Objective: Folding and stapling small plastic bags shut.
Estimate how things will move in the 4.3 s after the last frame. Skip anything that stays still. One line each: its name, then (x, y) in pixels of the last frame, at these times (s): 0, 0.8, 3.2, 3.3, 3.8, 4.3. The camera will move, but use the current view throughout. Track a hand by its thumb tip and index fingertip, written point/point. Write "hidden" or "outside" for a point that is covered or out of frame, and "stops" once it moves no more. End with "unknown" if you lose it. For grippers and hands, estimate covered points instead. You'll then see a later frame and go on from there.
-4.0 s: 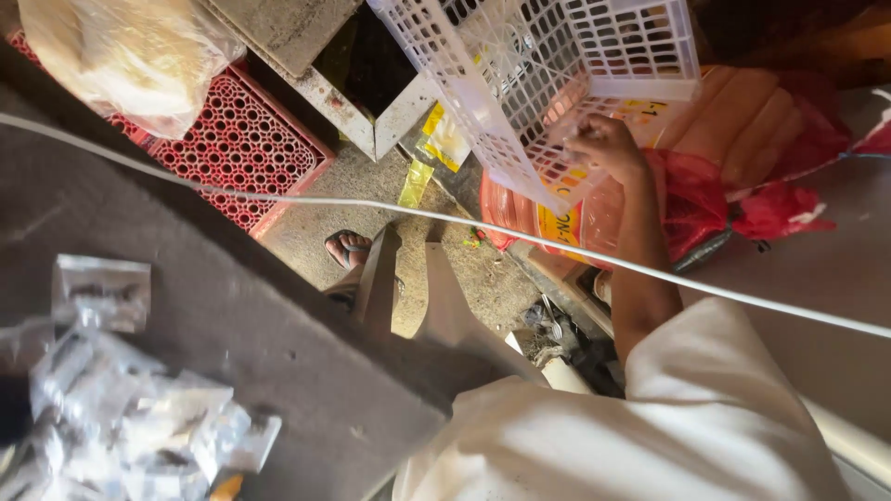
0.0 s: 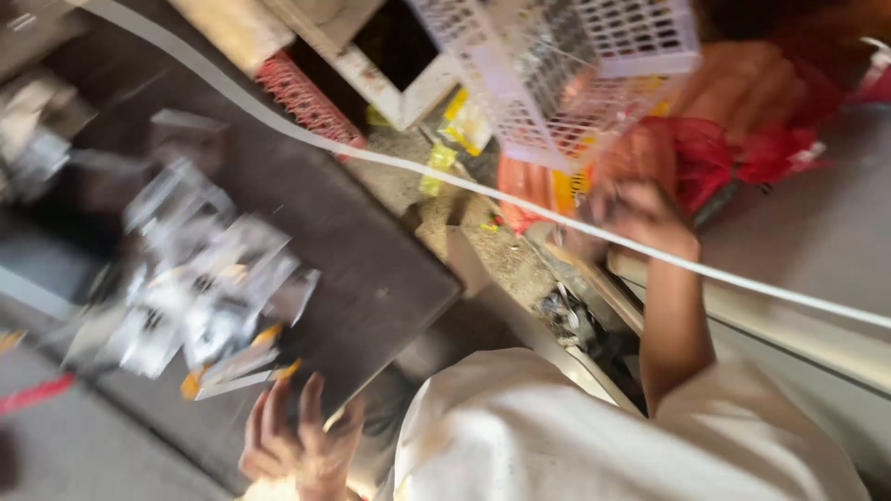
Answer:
small clear packet of dark spice: hidden hidden (578, 187) (551, 224) (177, 377) hidden
left hand: (354, 390)/(314, 380) (338, 415)/(322, 390) (256, 375)/(144, 373) (256, 375)/(142, 374) (282, 394)/(160, 396) (291, 403)/(171, 405)
right hand: (600, 205)/(602, 220) (401, 463)/(351, 449) (580, 178)/(576, 171) (562, 228)/(555, 221) (263, 356)/(260, 371) (469, 373)/(466, 361)

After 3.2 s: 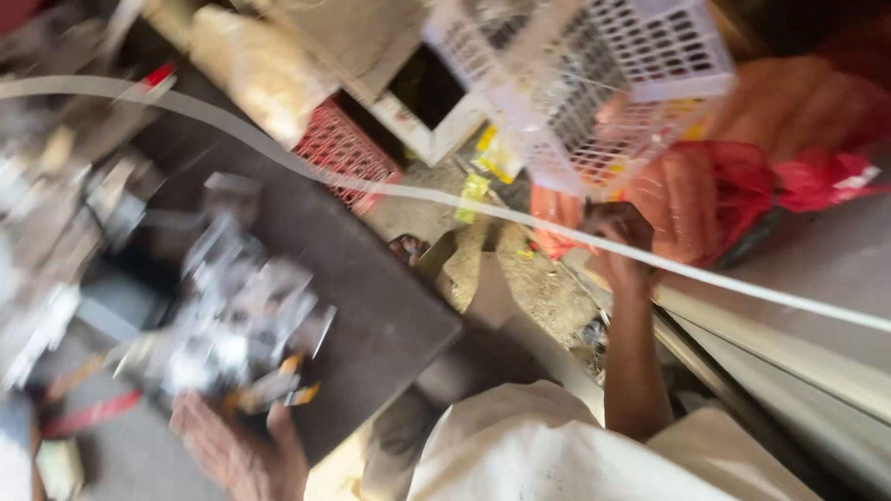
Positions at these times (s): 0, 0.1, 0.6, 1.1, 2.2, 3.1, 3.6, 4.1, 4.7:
small clear packet of dark spice: (596, 223) (564, 263) (199, 414) hidden hidden hidden hidden hidden hidden
left hand: (280, 405)/(188, 401) (279, 406)/(186, 401) (299, 425)/(197, 423) (306, 435)/(204, 432) (484, 420)/(479, 388) (461, 400)/(466, 397) (462, 391)/(460, 396) (437, 455)/(424, 422) (286, 403)/(264, 390)
right hand: (597, 215)/(593, 207) (575, 267)/(568, 260) (270, 397)/(266, 410) (486, 409)/(484, 397) (544, 377)/(526, 352) (535, 356)/(531, 336) (529, 359)/(525, 342) (485, 403)/(486, 388) (340, 481)/(330, 477)

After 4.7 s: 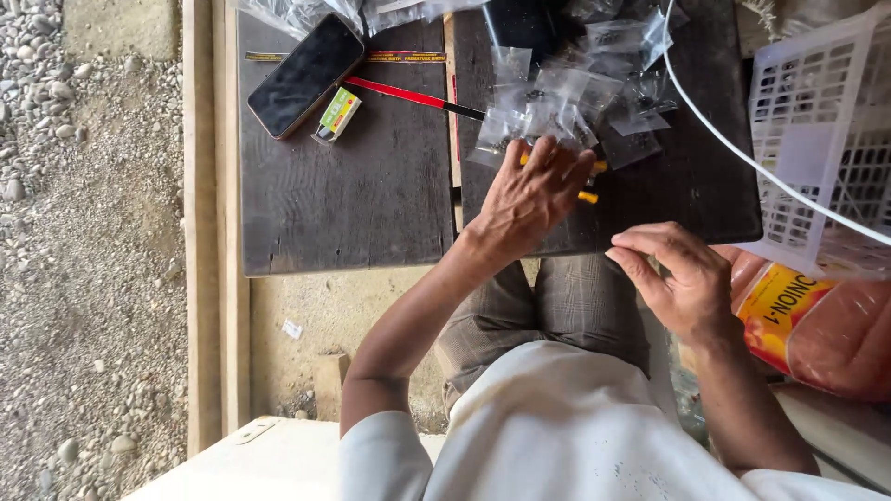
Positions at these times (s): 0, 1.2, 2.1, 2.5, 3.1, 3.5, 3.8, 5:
yellow and metal stapler: (574, 175) (476, 221) stops
red and black strip: (415, 97) (416, 100) (453, 128) (481, 149) (569, 133) (548, 167) (547, 164) (501, 188)
small clear plastic bag: hidden hidden hidden hidden (500, 144) (495, 159) (499, 190) (530, 305)
left hand: (568, 185)/(592, 153) (442, 103)/(439, 102) (422, 39)/(411, 24) (465, 138)/(443, 137) (477, 119)/(477, 110) (476, 172)/(479, 163) (487, 202)/(490, 193) (512, 294)/(509, 291)
right hand: (611, 253)/(617, 241) (594, 247)/(592, 236) (590, 251)/(591, 228) (548, 258)/(539, 234) (610, 259)/(610, 244) (624, 264)/(621, 251) (617, 269)/(611, 253) (581, 282)/(570, 273)

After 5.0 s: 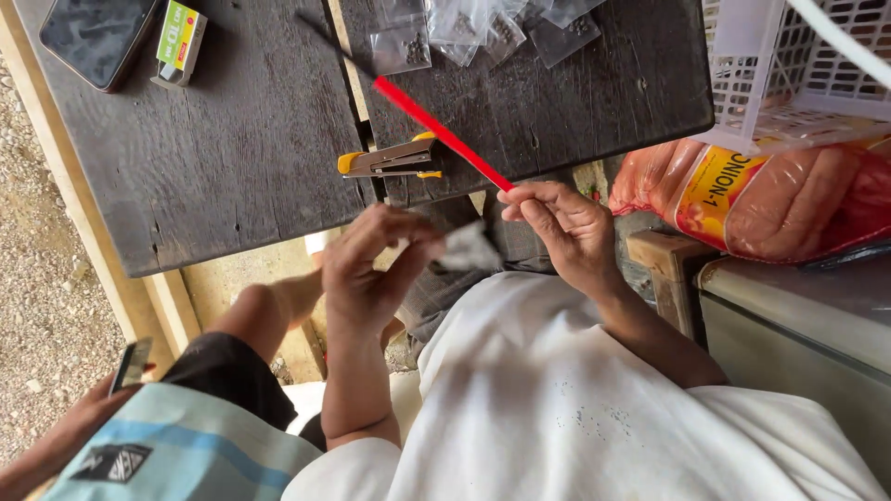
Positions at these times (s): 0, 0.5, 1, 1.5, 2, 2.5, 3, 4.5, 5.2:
yellow and metal stapler: (391, 160) (391, 160) (391, 160) (391, 160) (391, 160) (391, 160) (391, 160) (391, 160) (382, 183)
red and black strip: (411, 109) (422, 112) (417, 120) (428, 113) (448, 108) (449, 107) (453, 109) (417, 119) (428, 119)
small clear plastic bag: (466, 248) (493, 246) (489, 244) (482, 243) (487, 244) (490, 242) (486, 248) (486, 258) (500, 244)
left hand: (443, 240)/(438, 237) (482, 236)/(477, 218) (482, 230)/(478, 218) (475, 224)/(476, 226) (477, 222)/(473, 226) (480, 227)/(475, 228) (475, 231)/(474, 227) (476, 234)/(472, 233) (401, 206)/(376, 166)
right hand: (521, 207)/(508, 198) (497, 226)/(498, 212) (492, 229)/(489, 213) (480, 235)/(481, 228) (492, 224)/(483, 218) (497, 227)/(490, 222) (488, 237)/(484, 234) (489, 242)/(486, 237) (506, 227)/(508, 231)

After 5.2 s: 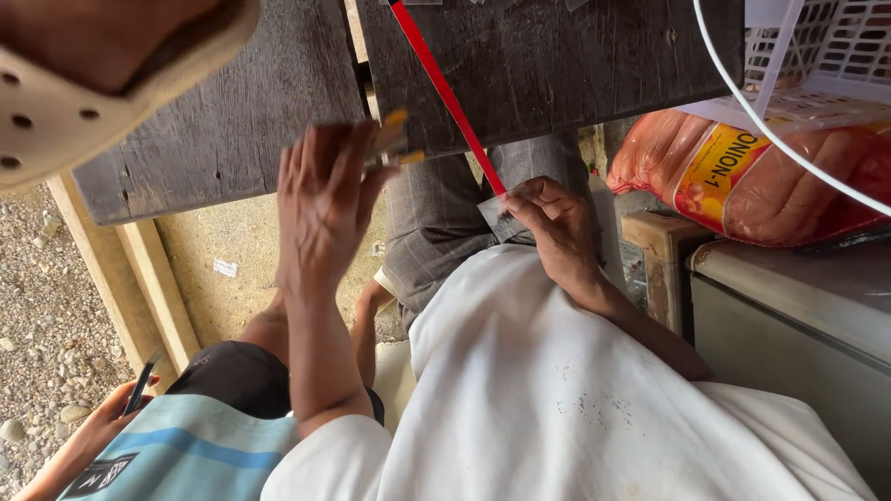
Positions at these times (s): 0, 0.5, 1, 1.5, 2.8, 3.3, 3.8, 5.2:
yellow and metal stapler: (383, 142) (455, 215) (453, 216) (459, 221) (468, 217) (467, 215) (464, 211) (271, 94)
red and black strip: (434, 75) (432, 88) (432, 95) (417, 98) (408, 102) (411, 99) (406, 95) (424, 74)
small clear plastic bag: (503, 217) (504, 221) (501, 225) (498, 232) (492, 237) (490, 237) (490, 232) (505, 227)
left hand: (402, 169)/(377, 122) (471, 234)/(460, 191) (473, 235)/(461, 189) (474, 239)/(464, 197) (470, 233)/(474, 200) (470, 231)/(470, 201) (471, 224)/(466, 198) (286, 112)/(236, 53)
right hand: (510, 198)/(512, 204) (509, 206)/(509, 205) (504, 211)/(507, 206) (498, 220)/(501, 216) (493, 229)/(493, 219) (493, 228)/(494, 221) (495, 219)/(501, 209) (491, 212)/(493, 204)

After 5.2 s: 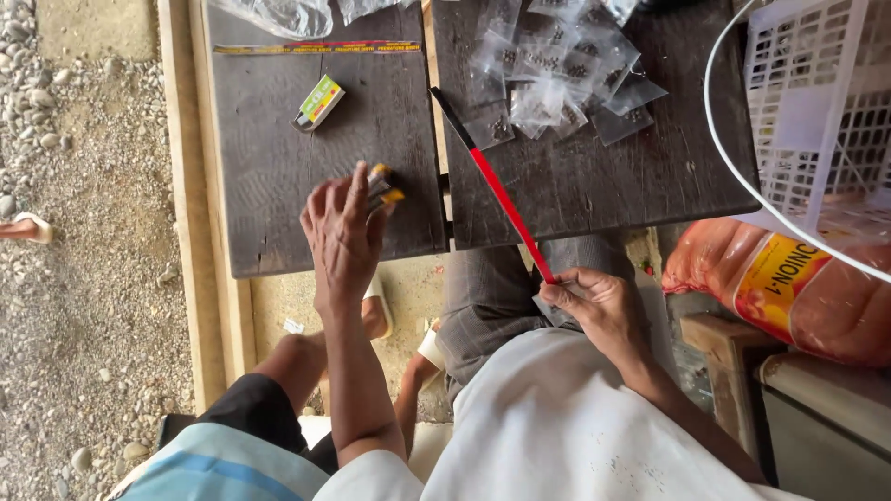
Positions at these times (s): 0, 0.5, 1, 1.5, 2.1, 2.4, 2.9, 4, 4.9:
yellow and metal stapler: (379, 191) (356, 179) stops
red and black strip: (493, 181) (482, 192) (491, 189) (487, 172) (479, 176) (460, 195) (465, 201) (505, 181) (514, 182)
small clear plastic bag: (554, 306) (545, 302) (551, 293) (545, 297) (544, 303) (542, 309) (542, 318) (567, 288) (561, 298)
small clear plastic bag: (487, 127) (488, 127) (495, 162) (530, 292) (523, 293) (527, 302) (512, 265) (521, 280) (555, 283)
left hand: (391, 204)/(367, 165) (496, 148)/(487, 145) (475, 177)/(475, 174) (524, 295)/(517, 294) (526, 288)/(524, 282) (525, 294)/(527, 286) (526, 312)/(539, 305) (506, 276)/(512, 268) (552, 280)/(543, 276)
right hand: (542, 292)/(544, 286) (541, 283)/(532, 279) (555, 276)/(548, 256) (550, 281)/(539, 280) (542, 286)/(533, 281) (543, 289)/(536, 286) (550, 304)/(535, 299) (596, 265)/(568, 260) (559, 280)/(556, 273)

